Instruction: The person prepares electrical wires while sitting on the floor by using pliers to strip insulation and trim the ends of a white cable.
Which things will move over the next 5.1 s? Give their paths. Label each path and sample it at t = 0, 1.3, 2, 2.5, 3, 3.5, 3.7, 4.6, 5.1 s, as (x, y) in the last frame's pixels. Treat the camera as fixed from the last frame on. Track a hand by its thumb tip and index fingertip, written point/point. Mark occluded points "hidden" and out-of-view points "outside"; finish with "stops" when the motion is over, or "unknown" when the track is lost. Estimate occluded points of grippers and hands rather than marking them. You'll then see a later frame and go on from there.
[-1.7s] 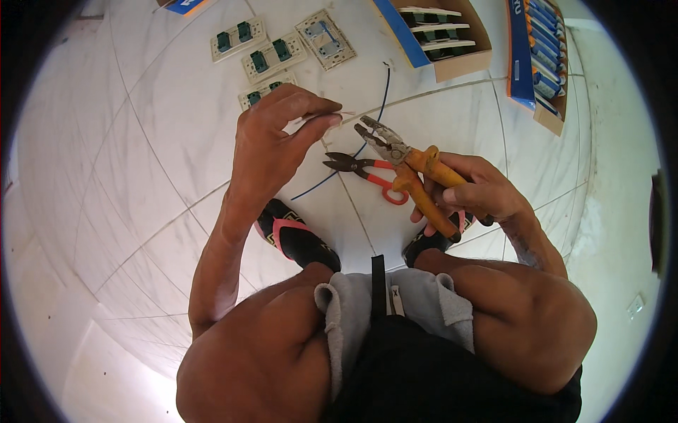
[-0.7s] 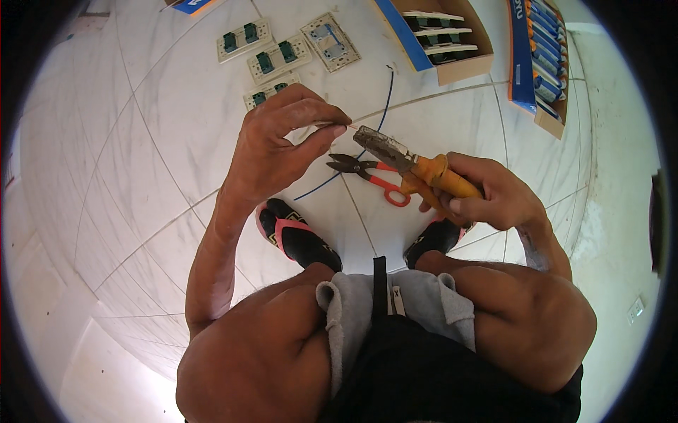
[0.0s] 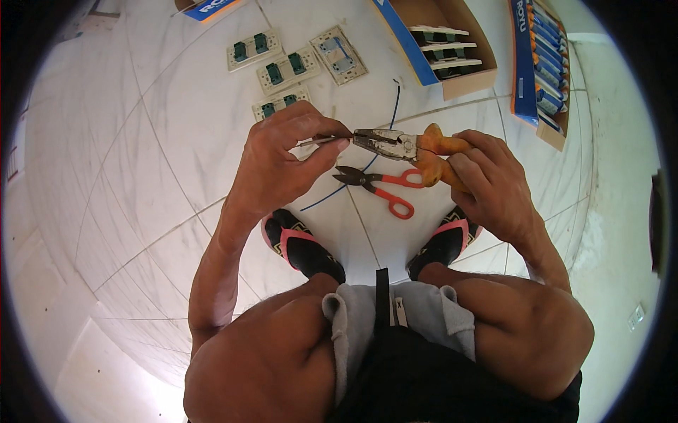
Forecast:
yellow-handled pliers: (418, 150) (420, 148) (421, 149) (422, 151) (425, 159) (424, 173) (422, 167) (425, 172) (426, 181)
left hand: (336, 145)/(342, 134) (334, 144)/(342, 131) (336, 148)/(341, 139) (345, 151)/(349, 142) (342, 156)/(346, 146) (334, 159)/(341, 153) (333, 161)/(341, 154) (339, 165)/(344, 156) (338, 158)/(338, 159)
right hand: (459, 183)/(452, 162) (460, 176)/(458, 156) (463, 176)/(461, 157) (462, 179)/(460, 159) (463, 180)/(463, 163) (467, 203)/(462, 180) (463, 197)/(460, 175) (462, 200)/(461, 177) (459, 213)/(460, 191)

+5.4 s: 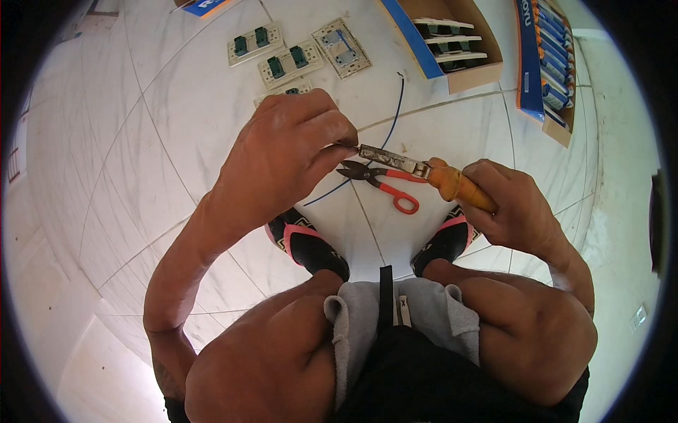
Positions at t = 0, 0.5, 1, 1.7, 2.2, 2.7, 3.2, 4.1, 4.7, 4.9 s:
yellow-handled pliers: (429, 172) (426, 164) (427, 165) (431, 174) (430, 188) (434, 183) (423, 186) (428, 199) stops
short white wire piece: (339, 144) (328, 148) (327, 148) hidden hidden hidden hidden (341, 173) stops
left hand: (342, 151)/(341, 142) (336, 155)/(347, 145) (335, 157)/(348, 144) (341, 157)/(349, 149) (336, 164)/(352, 154) (339, 160)/(355, 151) (345, 171)/(348, 163) stops
right hand: (464, 206)/(465, 183) (469, 193)/(468, 173) (467, 194)/(469, 174) (464, 208)/(467, 188) (466, 217)/(458, 207) (466, 213)/(456, 204) (463, 216)/(466, 195) (462, 215)/(448, 218) (464, 217)/(444, 218) (462, 215)/(441, 216)

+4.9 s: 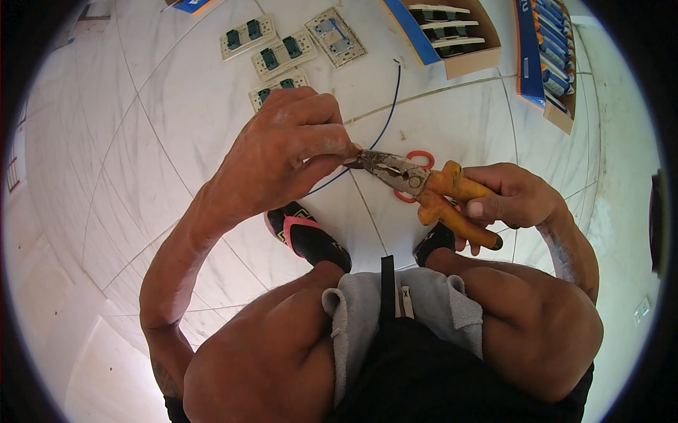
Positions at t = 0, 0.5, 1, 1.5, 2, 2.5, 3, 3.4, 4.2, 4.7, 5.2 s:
yellow-handled pliers: (426, 184) (420, 183) (419, 182) (423, 180) (437, 153) (426, 159) (421, 156) (443, 133) (442, 128) (439, 131) (437, 131)
red-handled snips: (389, 176) (389, 176) (389, 176) (389, 176) (389, 176) (389, 176) (389, 176) (389, 176) (389, 176) (389, 176) (367, 159)
short white wire piece: (334, 157) (330, 139) (344, 146) (359, 154) (335, 142) (307, 153) (267, 129) (247, 122) (262, 136) (310, 118) (260, 133)
left hand: (344, 161)/(342, 156) (336, 155)/(344, 146) (335, 159)/(345, 148) (338, 156)/(352, 145) (331, 138)/(329, 129) (302, 135)/(304, 132) (270, 125)/(266, 121) (247, 121)/(244, 117) (255, 143)/(252, 139) (309, 123)/(304, 117) (315, 112)/(311, 107)
right hand: (463, 202)/(442, 203) (456, 200)/(437, 207) (455, 202)/(441, 201) (462, 193)/(441, 208) (461, 176)/(458, 179) (448, 182)/(454, 181) (443, 182)/(449, 174) (461, 157)/(463, 146) (459, 150)/(459, 137) (444, 169)/(440, 150) (410, 192)/(408, 165)

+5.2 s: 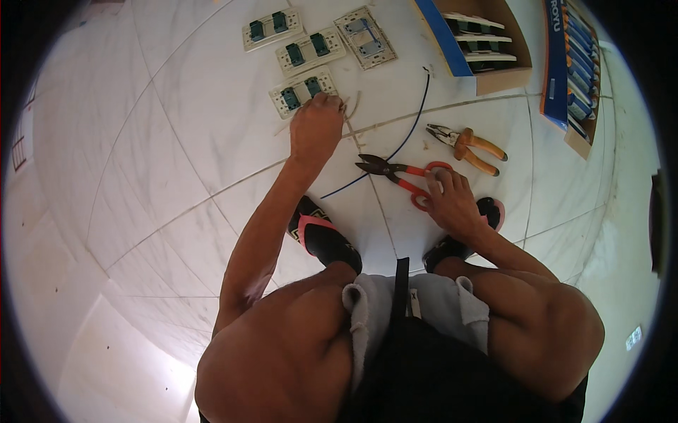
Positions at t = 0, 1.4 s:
red-handled snips: (398, 174) (424, 170)
short white wire piece: (354, 106) (372, 128)
left hand: (342, 112)/(337, 105) (362, 114)/(363, 112)
right hand: (429, 199)/(429, 172) (417, 239)/(423, 172)

